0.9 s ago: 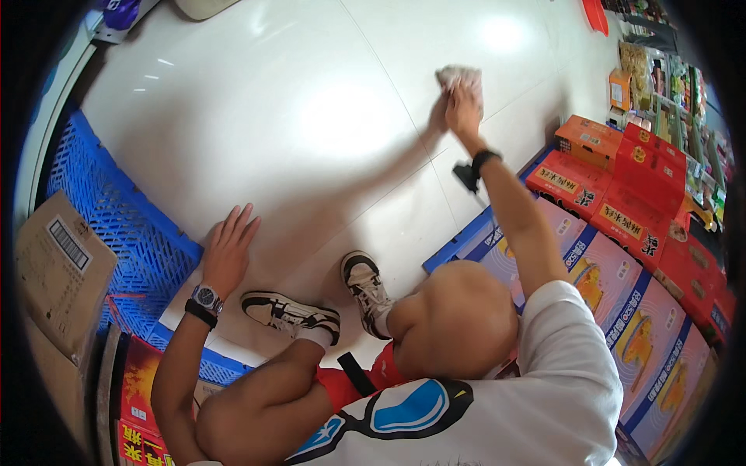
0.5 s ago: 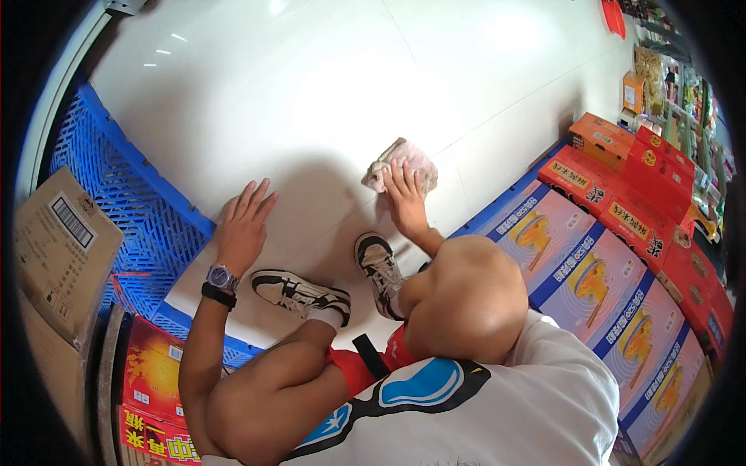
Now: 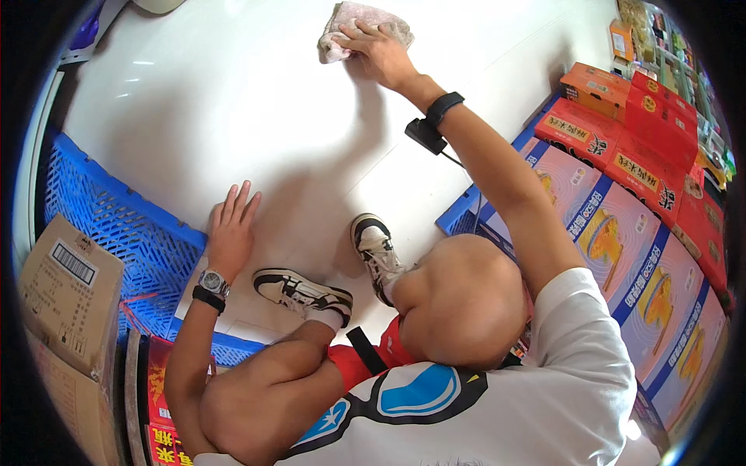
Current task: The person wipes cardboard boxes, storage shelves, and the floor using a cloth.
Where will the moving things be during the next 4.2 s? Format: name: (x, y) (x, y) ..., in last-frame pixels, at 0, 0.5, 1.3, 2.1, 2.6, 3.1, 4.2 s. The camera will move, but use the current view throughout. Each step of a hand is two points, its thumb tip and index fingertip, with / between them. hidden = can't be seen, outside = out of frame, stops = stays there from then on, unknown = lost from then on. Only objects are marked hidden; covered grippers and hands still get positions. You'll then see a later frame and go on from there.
pinkish cleaning cloth: (364, 31) (362, 186) (246, 227) (258, 209) (218, 271) (200, 289) (191, 53)
left hand: (243, 226)/(258, 193) (236, 242)/(236, 219) (300, 292)/(294, 274) (298, 424)/(294, 409) (309, 401)/(306, 388) (260, 323)/(248, 312) (257, 299)/(242, 286)
right hand: (353, 53)/(335, 37) (374, 208)/(343, 210) (271, 239)/(253, 255) (281, 217)/(263, 229) (233, 278)/(218, 293) (215, 298)/(204, 311) (189, 66)/(185, 58)

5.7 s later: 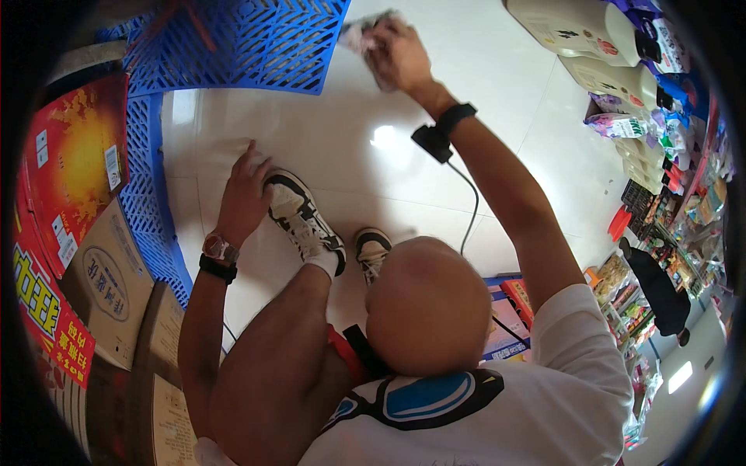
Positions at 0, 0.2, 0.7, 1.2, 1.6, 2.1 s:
pinkish cleaning cloth: (375, 44) (367, 129) (317, 144) (247, 155) (206, 169) (371, 166)
left hand: (267, 184)/(269, 158) (269, 178)/(270, 151) (253, 207)/(245, 176) (237, 240)/(223, 218) (220, 233)/(207, 213) (227, 205)/(223, 182)
right hand: (370, 53)/(363, 39) (370, 144)/(353, 135) (321, 165)/(301, 158) (249, 182)/(233, 190) (209, 188)/(195, 199) (372, 186)/(357, 185)

